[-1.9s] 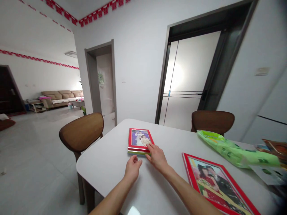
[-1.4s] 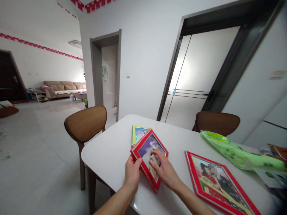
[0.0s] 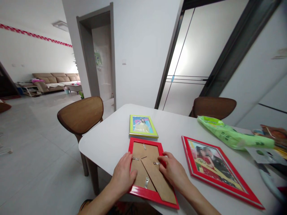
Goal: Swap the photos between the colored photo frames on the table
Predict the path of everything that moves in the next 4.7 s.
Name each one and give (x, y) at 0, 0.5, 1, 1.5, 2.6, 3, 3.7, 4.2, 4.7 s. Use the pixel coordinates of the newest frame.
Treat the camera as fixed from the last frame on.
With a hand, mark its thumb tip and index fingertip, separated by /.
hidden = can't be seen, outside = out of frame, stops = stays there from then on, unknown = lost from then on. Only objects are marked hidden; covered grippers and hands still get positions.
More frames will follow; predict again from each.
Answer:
red picture frame: (149, 170) (147, 171) (148, 170) (148, 171) (152, 178) (150, 171) (153, 172) (152, 170) (153, 169)
brown backing board with stand: (149, 170) (145, 171) (146, 170) (145, 171) (139, 158) (111, 157) (108, 157) stops
purple wedding photo with cream printed backing sheet: hidden hidden hidden hidden hidden (150, 168) (153, 167) (152, 165) (130, 160)
left hand: (135, 172)/(136, 156) (131, 173)/(133, 156) (131, 172)/(133, 156) (131, 173)/(133, 156) (126, 153)/(126, 151) (102, 154)/(102, 155) (163, 196)/(159, 169) (168, 193)/(169, 174) (117, 172)/(116, 157)
right hand: (162, 163)/(158, 159) (142, 159)/(141, 158) (144, 149)/(144, 149) (152, 174)/(144, 169) (154, 158)/(152, 150) (164, 162)/(165, 153) (169, 157)/(168, 148) (165, 154)/(167, 145) (168, 158)/(168, 151)

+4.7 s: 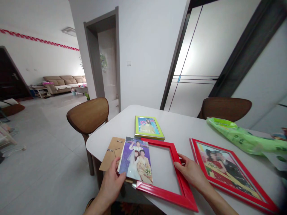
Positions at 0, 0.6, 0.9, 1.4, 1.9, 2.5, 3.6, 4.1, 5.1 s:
brown backing board with stand: (114, 154) (114, 154) (114, 154) (114, 154) (114, 154) (114, 154) (118, 157) (134, 160) (159, 166)
purple wedding photo with cream printed backing sheet: (137, 161) (139, 162) (136, 162) (157, 162) (163, 166) (162, 165) (158, 165) (158, 165) hidden
left hand: (124, 171)/(123, 157) (131, 180)/(133, 163) (136, 179)/(144, 161) (147, 161)/(141, 148) (153, 188)/(151, 168) (153, 191)/(153, 172) (112, 178)/(116, 160) (132, 179)/(133, 164) (158, 198)/(153, 176)
right hand: (176, 160)/(176, 153) (158, 156)/(158, 150) (145, 154)/(141, 149) (166, 156)/(164, 149) (172, 159)/(165, 150) (172, 155)/(168, 151) (137, 166)/(137, 157) (150, 177)/(145, 163) (171, 163)/(167, 161)

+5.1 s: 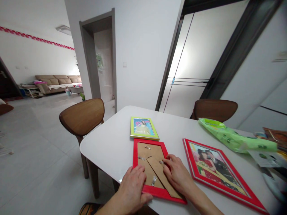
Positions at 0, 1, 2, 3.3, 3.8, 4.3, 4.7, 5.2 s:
red picture frame: (153, 168) (153, 169) (151, 170) (151, 174) (152, 174) (152, 174) (152, 174) (155, 169)
brown backing board with stand: (152, 167) (151, 167) (150, 169) (151, 172) (151, 173) (151, 173) (151, 173) (155, 169)
left hand: (152, 199)/(148, 177) (148, 199)/(145, 183) (149, 207)/(145, 189) (151, 213)/(145, 194) (150, 214)/(146, 194) (155, 212)/(146, 192) (158, 214)/(149, 191) (164, 210)/(159, 190)
right hand: (165, 163)/(161, 161) (150, 171)/(143, 161) (140, 158)/(140, 160) (140, 161)/(138, 161) (139, 162)/(137, 166) (148, 151)/(148, 153) (147, 146)/(150, 150) (185, 154)/(181, 153)

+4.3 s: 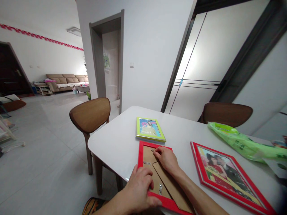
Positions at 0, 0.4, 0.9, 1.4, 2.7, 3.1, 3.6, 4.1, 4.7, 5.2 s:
red picture frame: (159, 174) (159, 174) (163, 169) (201, 163) (229, 171) stops
brown backing board with stand: (159, 173) (158, 173) (163, 169) hidden hidden hidden hidden hidden hidden hidden
lime green picture frame: (150, 129) (150, 129) (150, 129) (150, 129) (150, 128) (152, 144) (157, 170) (155, 175) (154, 173) (154, 175)
light brown backing board with stand: hidden hidden hidden hidden hidden hidden (157, 167) (155, 172) stops
blue photo of woman in yellow dress with white back: (150, 128) (150, 128) (150, 128) (150, 128) (150, 127) (152, 143) hidden hidden hidden hidden
left hand: (162, 211)/(154, 191) (166, 214)/(156, 191) (172, 210)/(167, 191) (215, 186)/(191, 152) (146, 146)/(143, 144) (143, 147)/(143, 144) (177, 207)/(182, 190) (175, 212)/(177, 207) (138, 169)/(135, 155) (137, 171)/(136, 156)
right hand: (155, 151)/(155, 154) (154, 147)/(157, 150) (195, 156)/(191, 156) (214, 169)/(200, 157) (153, 141)/(150, 135) (149, 158)/(146, 152) (178, 161)/(174, 151) (173, 175)/(172, 160) (167, 166)/(163, 164) (159, 164)/(157, 159)

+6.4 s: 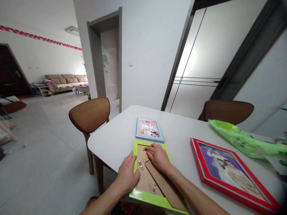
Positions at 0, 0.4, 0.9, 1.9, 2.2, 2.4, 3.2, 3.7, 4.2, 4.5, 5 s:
lime green picture frame: (154, 174) (155, 171) (156, 172) (160, 173) (162, 172) (160, 172) stops
light brown backing board with stand: (153, 173) (154, 169) (157, 170) (119, 156) stops
blue photo of woman in yellow dress with white back: hidden hidden hidden (159, 171) (162, 169) (157, 164) (134, 157) (134, 156) (177, 168) (168, 163) (159, 165)
left hand: (136, 170)/(136, 156) (138, 169)/(138, 155) (139, 168)/(138, 155) (111, 151)/(111, 149) (129, 160)/(130, 148) (173, 196)/(171, 167) (123, 162)/(122, 151) (126, 154)/(128, 152) (157, 173)/(160, 168) (159, 185)/(158, 177) (145, 188)/(146, 172)
right hand: (148, 151)/(145, 148) (160, 191)/(153, 187) (157, 178)/(153, 168) (175, 165)/(174, 153) (175, 161)/(176, 150) (172, 157)/(177, 146) (174, 160)/(174, 153) (166, 160)/(165, 153) (165, 156)/(154, 150) (175, 153)/(169, 152) (165, 155)/(163, 151)

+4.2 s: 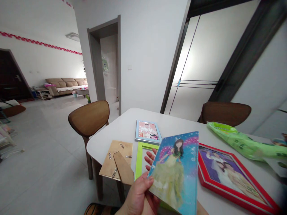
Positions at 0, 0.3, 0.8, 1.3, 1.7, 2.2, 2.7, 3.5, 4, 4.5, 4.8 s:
lime green picture frame: (150, 167) (150, 167) (150, 167) (150, 167) (150, 167) (150, 167) (150, 167) (158, 169) stops
light brown backing board with stand: (118, 159) (118, 159) (118, 159) (118, 159) (121, 159) (148, 166) (173, 155) (158, 168) stops
blue photo of woman in yellow dress with white back: (175, 171) (167, 167) (158, 169) (158, 171) (161, 170) (161, 170) (161, 170) hidden hidden hidden hidden
left hand: (155, 177)/(159, 171) (158, 189)/(157, 181) (145, 193)/(146, 176) (138, 205)/(141, 178) (109, 169)/(115, 162) (143, 182)/(147, 175) (169, 174)/(172, 169) (155, 191)/(157, 185) (156, 202)/(154, 191) stops
right hand: (164, 159)/(153, 154) (173, 157)/(168, 155) (164, 158)/(162, 154) (165, 162)/(169, 157) (132, 166)/(132, 156) (162, 182)/(158, 168) (185, 176)/(183, 164) (169, 185)/(165, 177) (169, 187)/(165, 179) (172, 169)/(167, 164) (170, 164)/(167, 166)

